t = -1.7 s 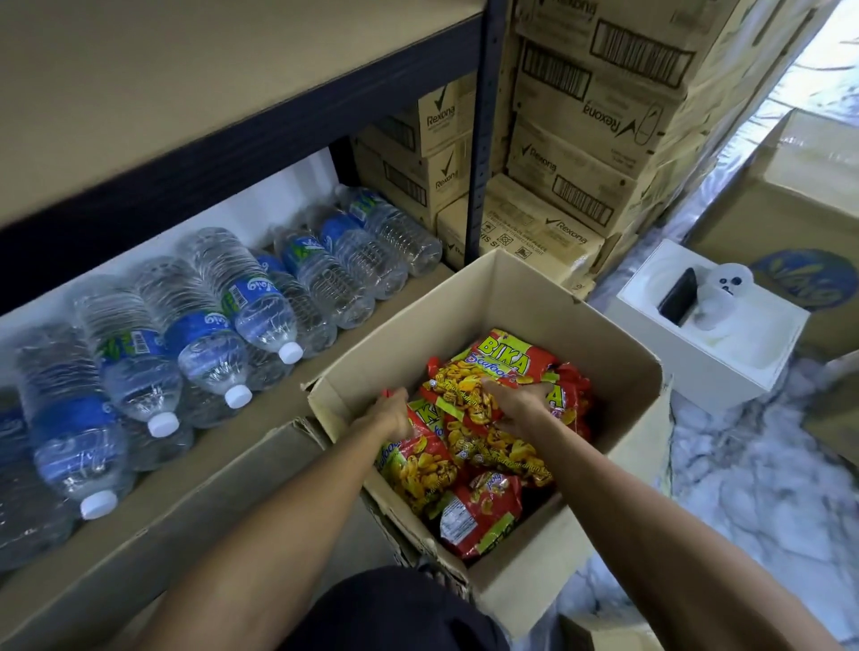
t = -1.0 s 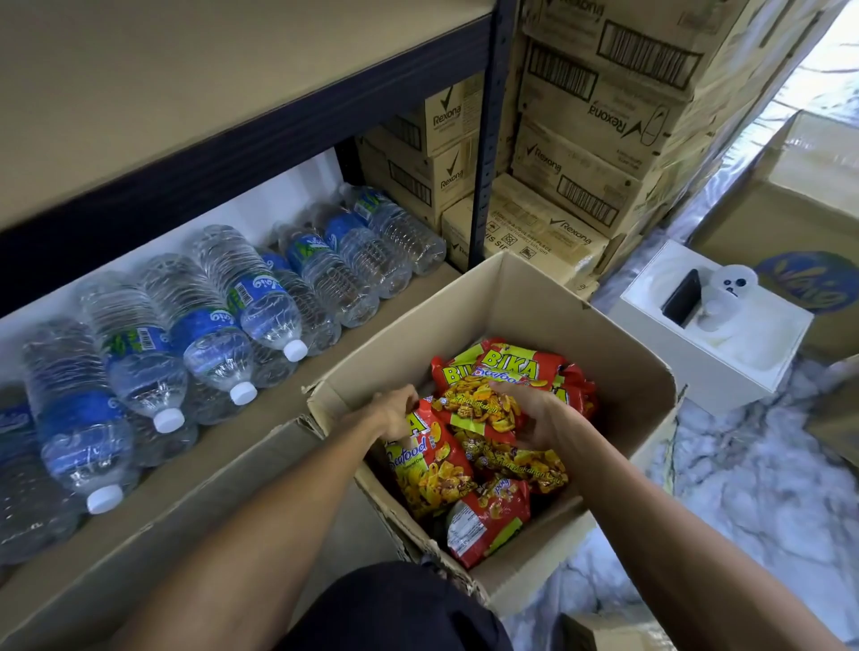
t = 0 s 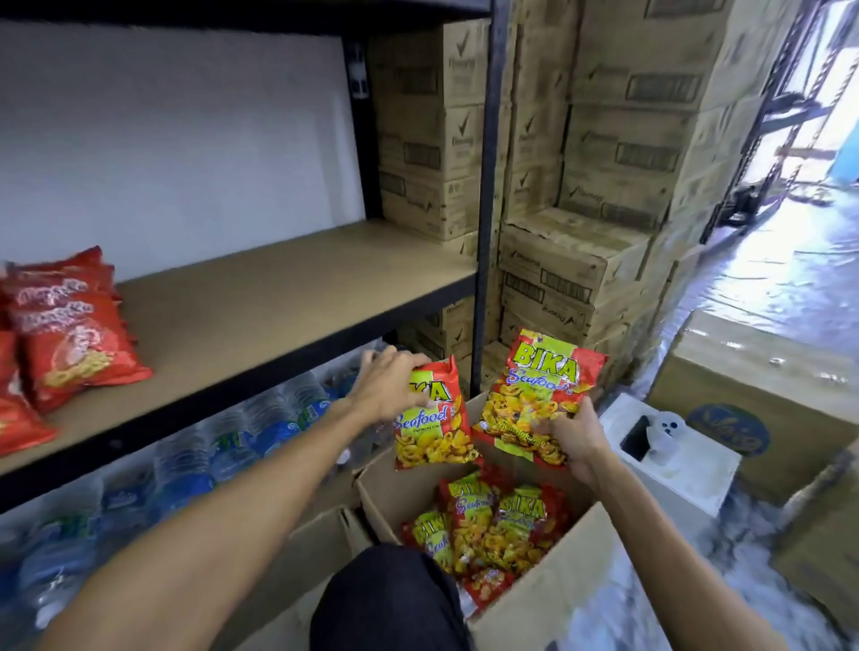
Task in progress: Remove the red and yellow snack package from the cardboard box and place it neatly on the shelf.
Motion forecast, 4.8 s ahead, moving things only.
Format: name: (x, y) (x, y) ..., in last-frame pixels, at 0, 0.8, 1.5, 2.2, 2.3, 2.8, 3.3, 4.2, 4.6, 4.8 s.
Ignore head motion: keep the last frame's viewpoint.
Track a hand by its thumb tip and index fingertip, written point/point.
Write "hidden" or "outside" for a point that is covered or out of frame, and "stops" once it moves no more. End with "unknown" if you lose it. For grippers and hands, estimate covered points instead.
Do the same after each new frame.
red and yellow BIKA snack bag: (432, 416) (266, 251) (266, 271) (228, 235) (222, 233) (208, 223) stops
red and yellow BIKA snack bag: (537, 396) (384, 229) (349, 245) (315, 219) (310, 217) (293, 204) stops
left hand: (438, 400)/(431, 361) (280, 220)/(258, 162) (279, 260)/(185, 236) (239, 225)/(179, 228) (234, 221)/(180, 227) (214, 210)/(173, 217) (222, 205)/(163, 201) (257, 230)/(188, 197) (260, 227)/(197, 193) (258, 230)/(230, 208)
right hand: (529, 432)/(551, 399) (389, 273)/(408, 223) (330, 273)/(372, 235) (311, 239)/(334, 214) (309, 234)/(336, 207) (294, 209)/(319, 187) (299, 206)/(316, 179) (271, 229)/(301, 190) (280, 216)/(313, 179) (297, 207)/(326, 172)

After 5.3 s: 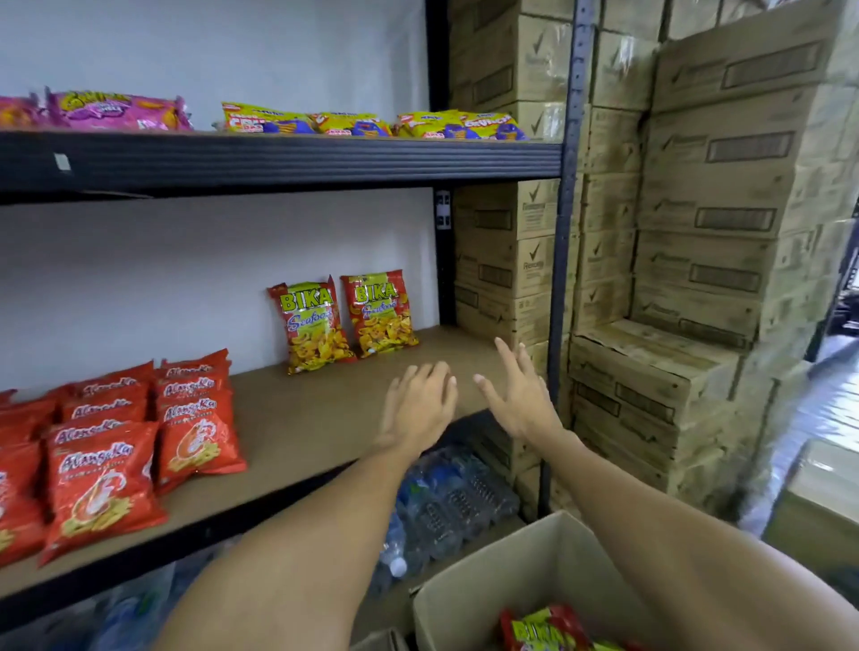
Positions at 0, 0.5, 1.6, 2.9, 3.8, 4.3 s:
red and yellow BIKA snack bag: hidden outside outside (517, 593) (411, 411) (322, 362)
red and yellow BIKA snack bag: hidden outside outside (578, 605) (519, 416) (410, 354)
left hand: (451, 376)/(446, 385) (510, 510)/(495, 525) outside (527, 594)/(518, 580) (418, 400)/(397, 376) (326, 365)/(311, 349)
right hand: (478, 373)/(499, 338) (550, 503)/(567, 469) outside/(642, 644) (574, 601)/(600, 587) (523, 385)/(539, 369) (428, 341)/(447, 326)

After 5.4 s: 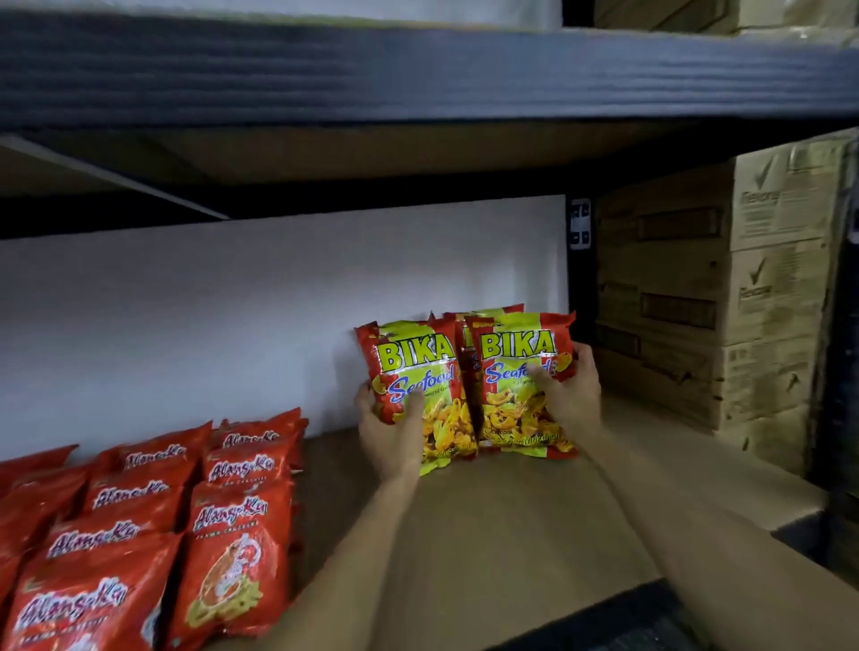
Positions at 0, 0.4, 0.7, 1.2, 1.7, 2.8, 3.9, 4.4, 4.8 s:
red and yellow BIKA snack bag: (523, 383) (514, 374) (516, 379) (514, 380) (515, 379) (507, 377) (505, 390) stops
left hand: (419, 392)/(382, 381) (419, 395)/(374, 375) (419, 396)/(376, 368) (419, 394)/(375, 368) (438, 403)/(378, 378) (441, 403)/(402, 370) (437, 403)/(392, 378) (525, 433)/(503, 397) (732, 602)/(720, 561)
right hand: (528, 365)/(556, 348) (519, 357)/(547, 338) (515, 358)/(551, 333) (487, 386)/(530, 339) (505, 371)/(517, 352) (480, 391)/(488, 356) (487, 393)/(502, 357) (570, 417)/(580, 375) (808, 574)/(796, 507)

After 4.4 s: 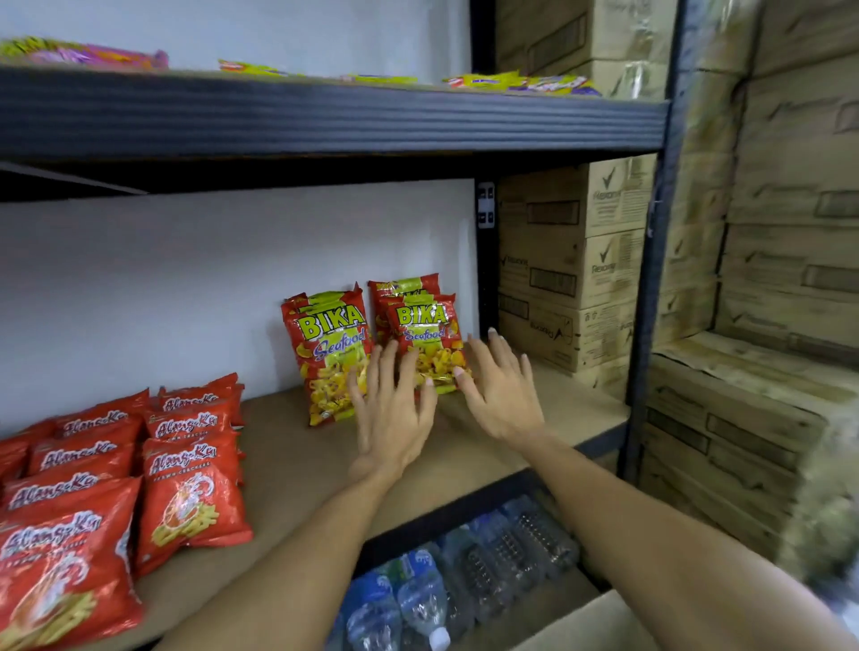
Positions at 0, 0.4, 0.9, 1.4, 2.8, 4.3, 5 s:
red and yellow BIKA snack bag: hidden outside outside outside outside outside (589, 642)
left hand: (426, 380)/(411, 354) (545, 473)/(545, 452) outside/(625, 636) outside outside outside (591, 597)/(544, 536)
right hand: (460, 366)/(471, 334) (589, 452)/(591, 414) outside/(678, 623) outside outside outside (721, 560)/(730, 579)

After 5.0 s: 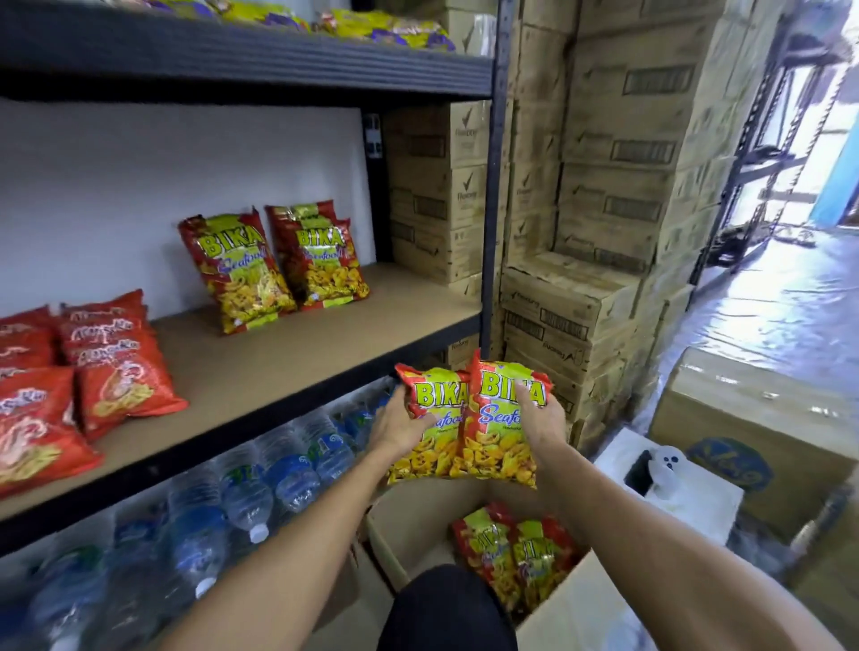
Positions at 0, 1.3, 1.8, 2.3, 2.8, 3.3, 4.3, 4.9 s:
red and yellow BIKA snack bag: (431, 421) (298, 304) (289, 299) (273, 290) (267, 287) stops
red and yellow BIKA snack bag: (502, 421) (370, 290) (356, 288) (339, 275) (331, 269) (333, 272) (335, 268) (340, 267)
left hand: (442, 412)/(416, 386) (294, 298)/(246, 275) (283, 308)/(224, 275) (265, 295)/(213, 264) (269, 290)/(219, 262) (283, 298)/(221, 268) (283, 299)/(227, 268) (358, 301)/(354, 307)
right hand: (518, 379)/(528, 396) (368, 253)/(393, 255) (336, 296)/(380, 266) (321, 272)/(364, 256) (316, 271)/(342, 243) (309, 282)/(343, 245) (313, 277)/(343, 244) (393, 298)/(415, 270)

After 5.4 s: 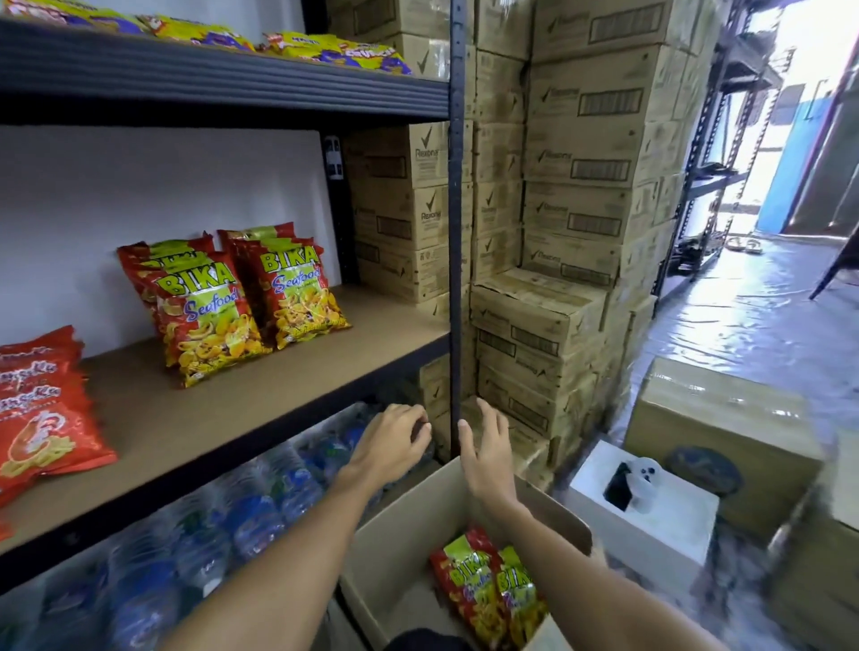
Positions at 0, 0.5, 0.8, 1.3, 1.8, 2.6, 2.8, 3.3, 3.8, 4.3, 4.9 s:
red and yellow BIKA snack bag: (471, 580) (471, 580) (468, 562) (470, 564) (461, 540) (427, 465) (399, 436) (269, 346) (172, 304) (175, 322) (184, 312)
red and yellow BIKA snack bag: (521, 599) (521, 599) (518, 590) (522, 601) (510, 585) (500, 471) (495, 432) (416, 341) (303, 291) (290, 287) (309, 299)
left hand: (428, 421)/(424, 424) (459, 515)/(454, 517) (466, 564)/(449, 565) (474, 566)/(476, 596) (463, 554)/(463, 560) (411, 448)/(418, 447) (385, 407)/(394, 402) (259, 315)/(243, 308) (159, 294)/(158, 291) (216, 330)/(165, 320) (247, 349)/(166, 304)
right hand: (462, 421)/(477, 398) (491, 515)/(510, 508) (511, 547)/(533, 544) (525, 569)/(566, 572) (521, 532)/(528, 569) (526, 406)/(534, 439) (523, 356)/(525, 394) (460, 262)/(458, 303) (346, 225)/(352, 263) (311, 248)/(351, 244) (308, 304)/(368, 273)

